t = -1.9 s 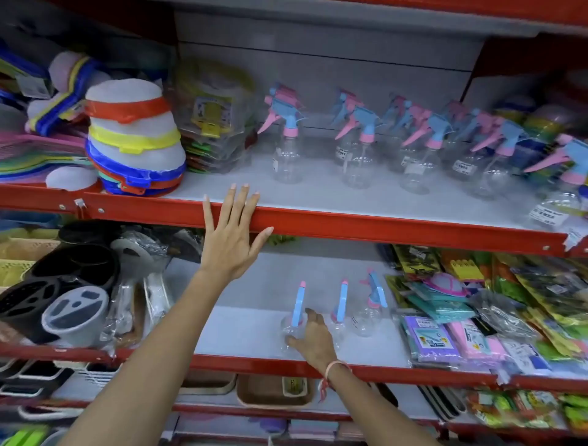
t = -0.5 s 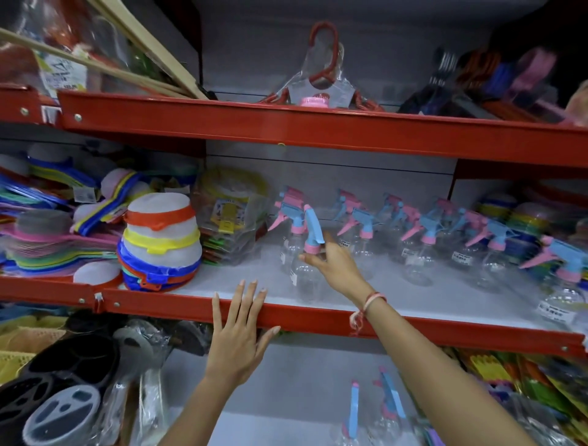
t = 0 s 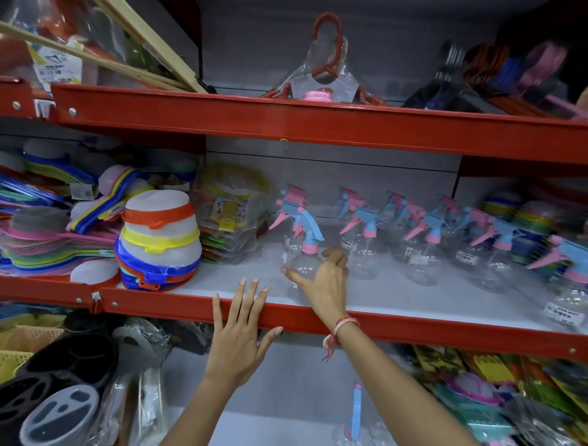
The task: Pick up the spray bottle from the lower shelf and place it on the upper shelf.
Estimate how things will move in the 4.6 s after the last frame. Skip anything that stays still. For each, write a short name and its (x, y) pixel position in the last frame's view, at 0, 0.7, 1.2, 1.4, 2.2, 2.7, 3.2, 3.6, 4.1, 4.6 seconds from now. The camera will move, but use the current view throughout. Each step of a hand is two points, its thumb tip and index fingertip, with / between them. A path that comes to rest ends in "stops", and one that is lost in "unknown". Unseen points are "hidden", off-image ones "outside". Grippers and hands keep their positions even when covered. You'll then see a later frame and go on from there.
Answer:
clear spray bottle with blue and pink trigger: (353, 430) (353, 430) (353, 430) (353, 430) (362, 430) (408, 311) (385, 268) (380, 268) (385, 270) (389, 270)
left hand: (279, 325)/(265, 289) (278, 325)/(264, 290) (301, 333)/(286, 293) (319, 334)/(304, 295) (322, 336)/(304, 294) (322, 338)/(304, 298) (320, 337)/(304, 299) (321, 336)/(303, 297) (320, 337)/(304, 297) (328, 338)/(306, 300)
right hand: (283, 268)/(322, 256) (303, 274)/(312, 246) (347, 324)/(359, 305) (353, 397)/(369, 373) outside/(358, 415) (389, 340)/(401, 312) (373, 278)/(379, 261) (353, 273)/(396, 262) (376, 285)/(381, 258) (382, 285)/(388, 251)

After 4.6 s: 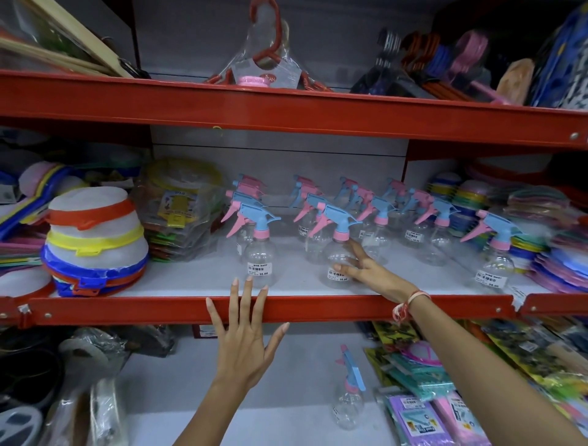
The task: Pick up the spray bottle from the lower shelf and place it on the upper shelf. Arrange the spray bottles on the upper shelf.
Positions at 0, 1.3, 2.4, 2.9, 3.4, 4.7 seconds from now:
clear spray bottle with blue and pink trigger: (349, 395) (351, 393) (427, 252) (410, 253) (409, 253) (417, 253)
left hand: (284, 323)/(261, 290) (315, 312)/(301, 288) (313, 318)/(299, 294) (313, 317)/(297, 293) (313, 319)/(296, 292) (239, 245)/(229, 243)
right hand: (333, 267)/(339, 234) (334, 413)/(354, 389) (400, 274)/(418, 244) (392, 270)/(403, 249) (382, 264)/(416, 250) (290, 248)/(292, 250)

